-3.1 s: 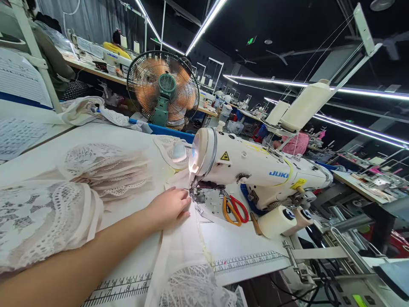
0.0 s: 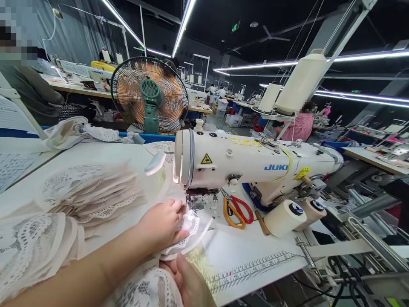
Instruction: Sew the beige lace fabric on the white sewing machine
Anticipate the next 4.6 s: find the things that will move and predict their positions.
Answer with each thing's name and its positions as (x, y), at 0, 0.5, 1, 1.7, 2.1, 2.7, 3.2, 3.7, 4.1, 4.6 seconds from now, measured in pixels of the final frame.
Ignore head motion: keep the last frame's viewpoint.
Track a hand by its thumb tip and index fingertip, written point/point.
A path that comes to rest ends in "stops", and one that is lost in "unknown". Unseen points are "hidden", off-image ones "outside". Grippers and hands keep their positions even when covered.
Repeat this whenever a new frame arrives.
beige lace garment piece: (171, 251) (169, 256) (164, 269) (165, 255) (163, 248) (163, 243) (159, 248) (164, 242) (172, 242) (174, 241)
left hand: (184, 231)/(178, 223) (179, 234)/(185, 209) (175, 244)/(171, 252) (177, 221)/(187, 228) (178, 214)/(186, 219) (171, 206)/(182, 206) (184, 225)/(183, 232) (172, 211)/(177, 213) (171, 218)/(179, 215) (172, 214)/(179, 213)

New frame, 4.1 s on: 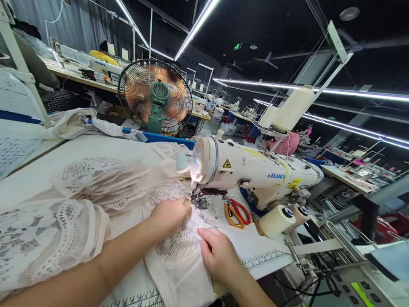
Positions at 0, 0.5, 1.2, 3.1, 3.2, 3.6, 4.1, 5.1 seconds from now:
beige lace garment piece: (179, 237) (181, 236) (180, 231) (182, 219) (182, 218) (181, 212) (181, 205) (181, 199)
left hand: (179, 214)/(185, 213) (180, 211)/(184, 211) (181, 204)/(184, 205) (172, 213)/(164, 220) (172, 209)/(164, 216) (171, 201)/(163, 207) (190, 245)/(194, 221) (188, 238)/(195, 219)
right hand: (203, 242)/(194, 235) (203, 235)/(194, 227) (203, 231)/(195, 223) (202, 234)/(193, 210) (202, 234)/(193, 211) (206, 236)/(195, 220) (219, 263)/(204, 253) (225, 265)/(211, 261)

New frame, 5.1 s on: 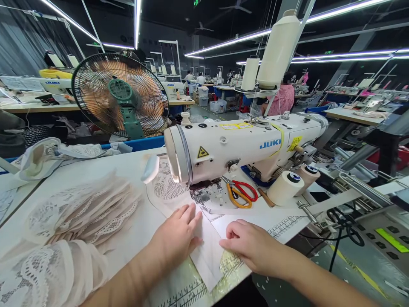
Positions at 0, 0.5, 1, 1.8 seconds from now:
beige lace garment piece: (178, 201) (176, 195) (174, 188) (166, 174)
left hand: (196, 237)/(199, 215) (198, 249)/(203, 234) (189, 237)/(198, 230) (182, 216)/(192, 212)
right hand: (239, 251)/(225, 251) (233, 243)/(221, 245) (219, 231)/(207, 228) (218, 237)/(200, 209)

